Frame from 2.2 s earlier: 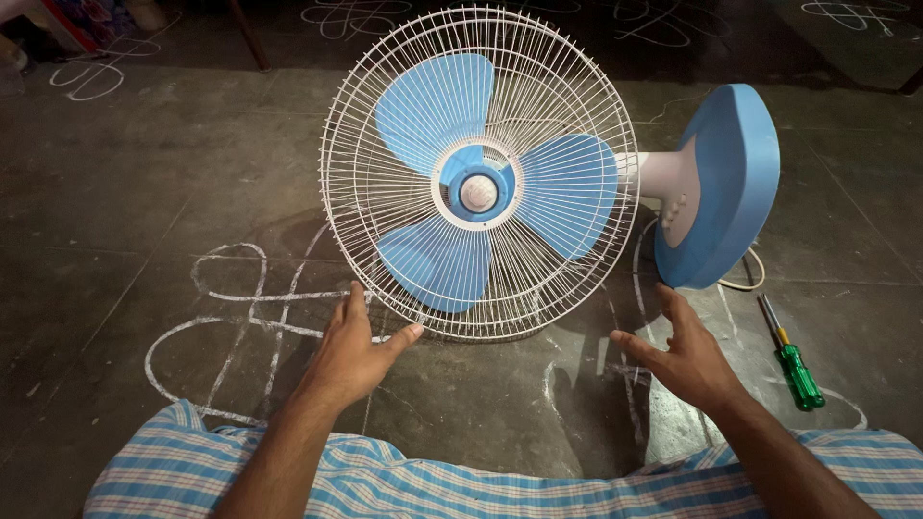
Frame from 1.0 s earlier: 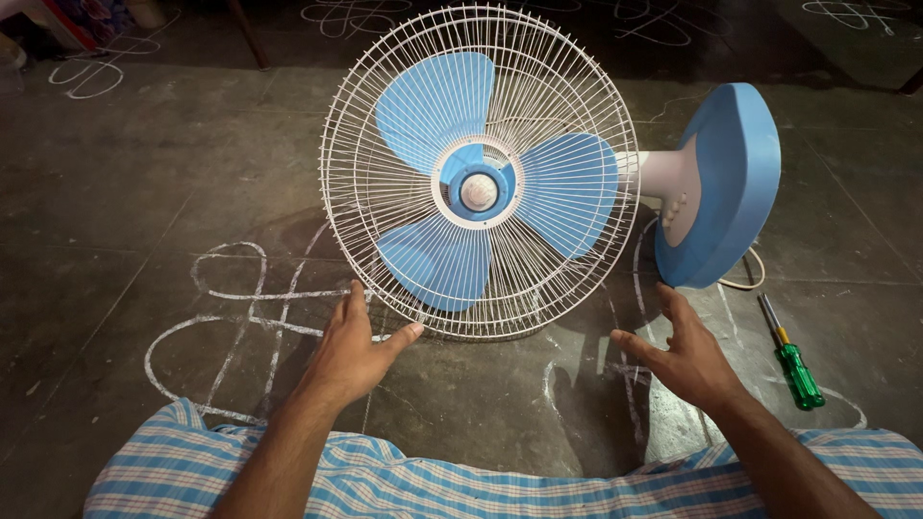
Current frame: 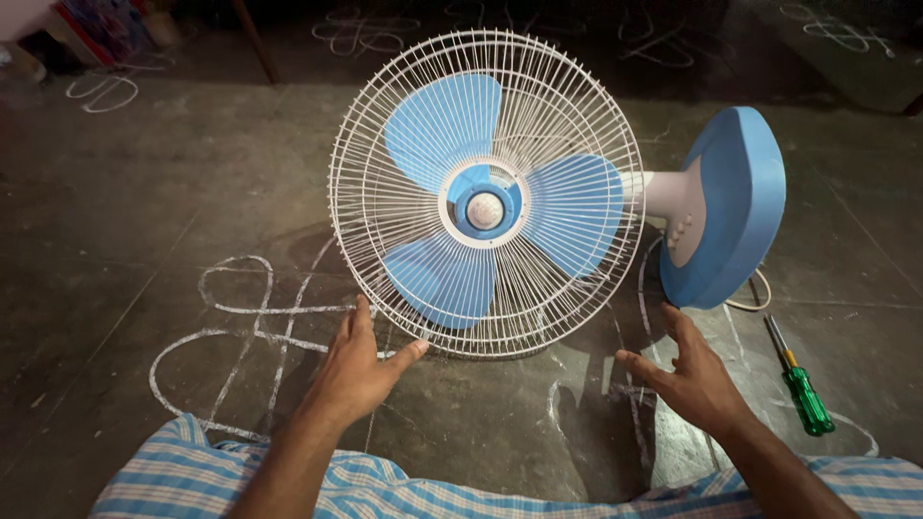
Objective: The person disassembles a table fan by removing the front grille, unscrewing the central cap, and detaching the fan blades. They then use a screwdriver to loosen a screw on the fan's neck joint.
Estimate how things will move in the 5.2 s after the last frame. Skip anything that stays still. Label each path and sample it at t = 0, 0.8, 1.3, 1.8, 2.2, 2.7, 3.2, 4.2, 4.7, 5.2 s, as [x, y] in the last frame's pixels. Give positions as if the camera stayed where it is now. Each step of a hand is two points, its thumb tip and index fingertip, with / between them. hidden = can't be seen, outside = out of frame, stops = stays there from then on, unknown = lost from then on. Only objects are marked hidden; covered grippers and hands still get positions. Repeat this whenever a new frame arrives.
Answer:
white wire front grille: [483, 199] [488, 211] [488, 205] [490, 205] [491, 211] [488, 212] [491, 213] [482, 208] [488, 211] [489, 218]
left hand: [424, 345]/[353, 297] [402, 268]/[312, 243] [403, 263]/[358, 258] [409, 265]/[335, 273] [404, 258]/[363, 246] [399, 255]/[346, 236] [405, 254]/[353, 242] [399, 261]/[341, 272] [404, 247]/[357, 254] [404, 248]/[355, 264]
right hand: [622, 358]/[670, 309] [661, 322]/[714, 275] [614, 242]/[653, 200] [597, 264]/[659, 212] [591, 271]/[656, 222] [593, 259]/[647, 209] [591, 261]/[661, 230] [595, 254]/[661, 196] [595, 252]/[642, 199] [606, 241]/[642, 195]

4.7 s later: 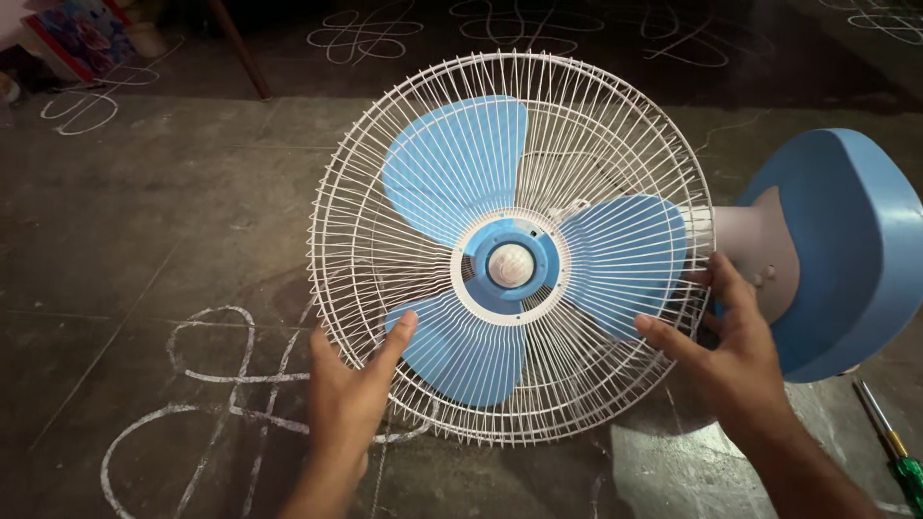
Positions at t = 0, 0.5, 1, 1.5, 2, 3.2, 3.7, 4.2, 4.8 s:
white wire front grille: [509, 261] [511, 270] [502, 267] [509, 262] [506, 264] [463, 290] [208, 322] [221, 436] [23, 426]
blue and white table fan body: [721, 232] [720, 234] [723, 235] [717, 233] [710, 233] [679, 228] stops
left hand: [409, 320]/[354, 319] [409, 320]/[353, 328] [397, 320]/[326, 341] [408, 325]/[344, 331] [415, 326]/[361, 336] [185, 368]/[269, 363] outside outside outside
right hand: [647, 323]/[703, 253] [662, 312]/[702, 247] [659, 323]/[723, 233] [653, 310]/[744, 240] [640, 324]/[688, 253] [694, 347]/[690, 276] [665, 282]/[542, 269] [449, 276]/[397, 305] [200, 317]/[290, 292]

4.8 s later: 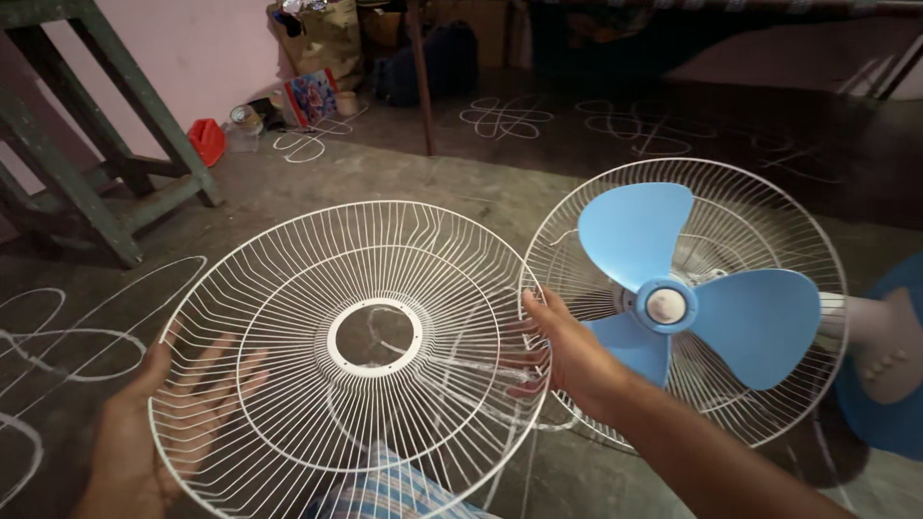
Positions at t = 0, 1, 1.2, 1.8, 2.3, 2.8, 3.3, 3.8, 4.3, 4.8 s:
white wire front grille: [369, 343] [346, 352] stops
blue and white table fan body: [854, 319] [854, 319] [854, 319] [854, 319] [854, 319] [854, 319] [854, 319] [854, 319] [843, 322] [897, 337]
blue three-blade propeller: [665, 300] [665, 300] [665, 300] [665, 300] [665, 300] [665, 300] [665, 300] [665, 300] [677, 304] [708, 321]
white central screw cap: [665, 306] [665, 306] [665, 306] [665, 306] [665, 306] [665, 306] [665, 306] [665, 306] [678, 308] [709, 323]
left hand: [154, 347]/[185, 323] [236, 365]/[220, 350] [239, 370]/[226, 360] [305, 321]/[241, 295] [345, 286]/[336, 288] [435, 273]/[466, 270] [494, 276]/[514, 283] [536, 296]/[517, 315] [573, 319]/[538, 321] [593, 328]/[560, 338]
right hand: [528, 291]/[540, 293] [438, 347]/[458, 304] [437, 343]/[462, 309] [460, 352]/[490, 274] [617, 327]/[659, 267] outside/[840, 285] outside outside outside outside

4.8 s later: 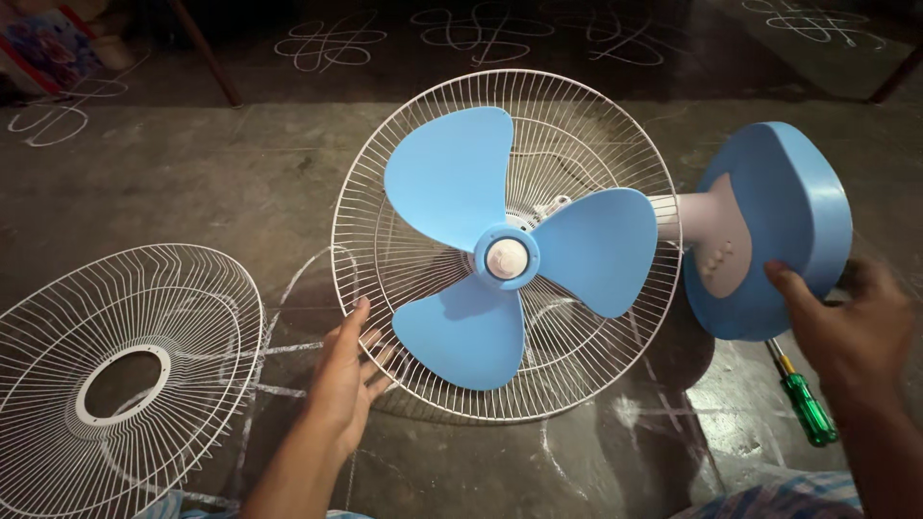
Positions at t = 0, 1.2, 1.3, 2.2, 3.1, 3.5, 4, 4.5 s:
blue three-blade propeller: [506, 255] [510, 257] [510, 257] [503, 269] [508, 286] stops
white central screw cap: [506, 258] [510, 262] [510, 262] [503, 274] [509, 292] [510, 289] stops
left hand: [362, 306]/[358, 315] [226, 275]/[315, 244] [222, 262]/[326, 237] [356, 291]/[345, 278] [458, 324]/[393, 272] [471, 358]/[429, 305] [469, 369]/[437, 310] [466, 375]/[439, 321]
right hand: [770, 268]/[828, 268] [715, 267]/[624, 252] [723, 263]/[628, 247] [666, 290]/[678, 280] [643, 311]/[692, 282] [615, 313]/[678, 259] [492, 289]/[520, 252] [489, 297]/[518, 285]

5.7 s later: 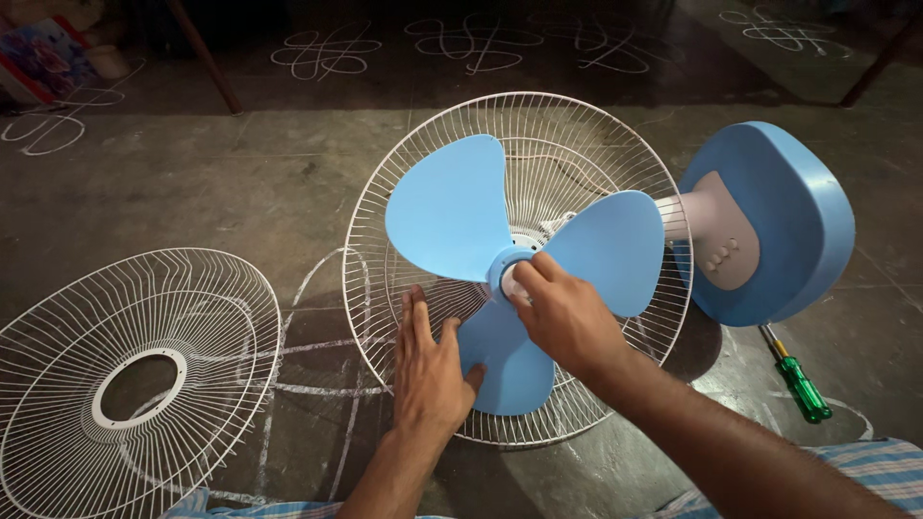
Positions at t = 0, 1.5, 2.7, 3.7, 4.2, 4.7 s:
left hand: [480, 369]/[453, 313] [485, 367]/[453, 309] [483, 364]/[455, 312] [479, 357]/[446, 302] [483, 361]/[447, 304] [470, 278]/[449, 222]
right hand: [512, 299]/[521, 282] [525, 307]/[510, 280] [507, 282]/[535, 285] [525, 318]/[505, 293] [513, 292]/[530, 262] [510, 299]/[516, 279]

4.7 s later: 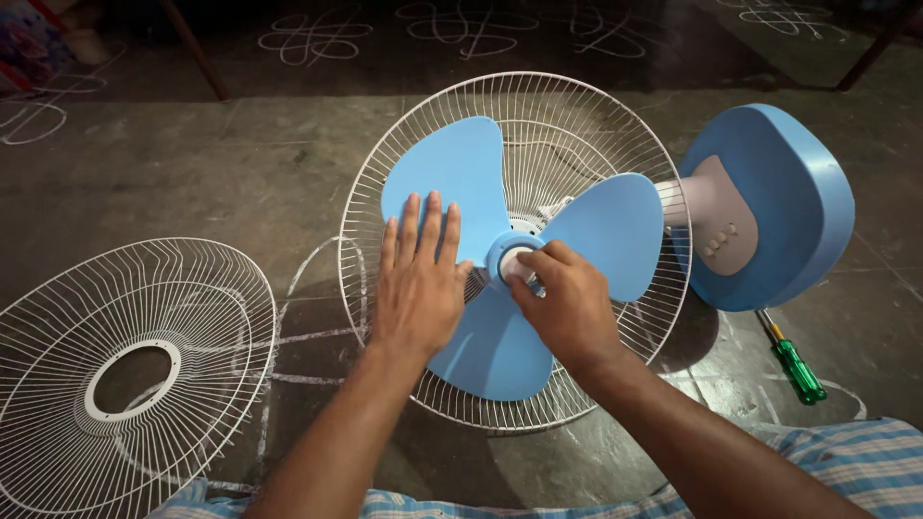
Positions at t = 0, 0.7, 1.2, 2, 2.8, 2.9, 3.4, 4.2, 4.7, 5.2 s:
left hand: [471, 260]/[450, 203] [505, 350]/[444, 291] [505, 351]/[443, 294] [496, 367]/[449, 288] stops
right hand: [512, 282]/[518, 261] [529, 294]/[514, 276] [508, 281]/[514, 260] [537, 295]/[512, 270] [520, 289]/[509, 267] [528, 292]/[508, 272] [518, 292]/[514, 265] [527, 292]/[503, 277] [511, 282]/[513, 263] [530, 298]/[506, 278]

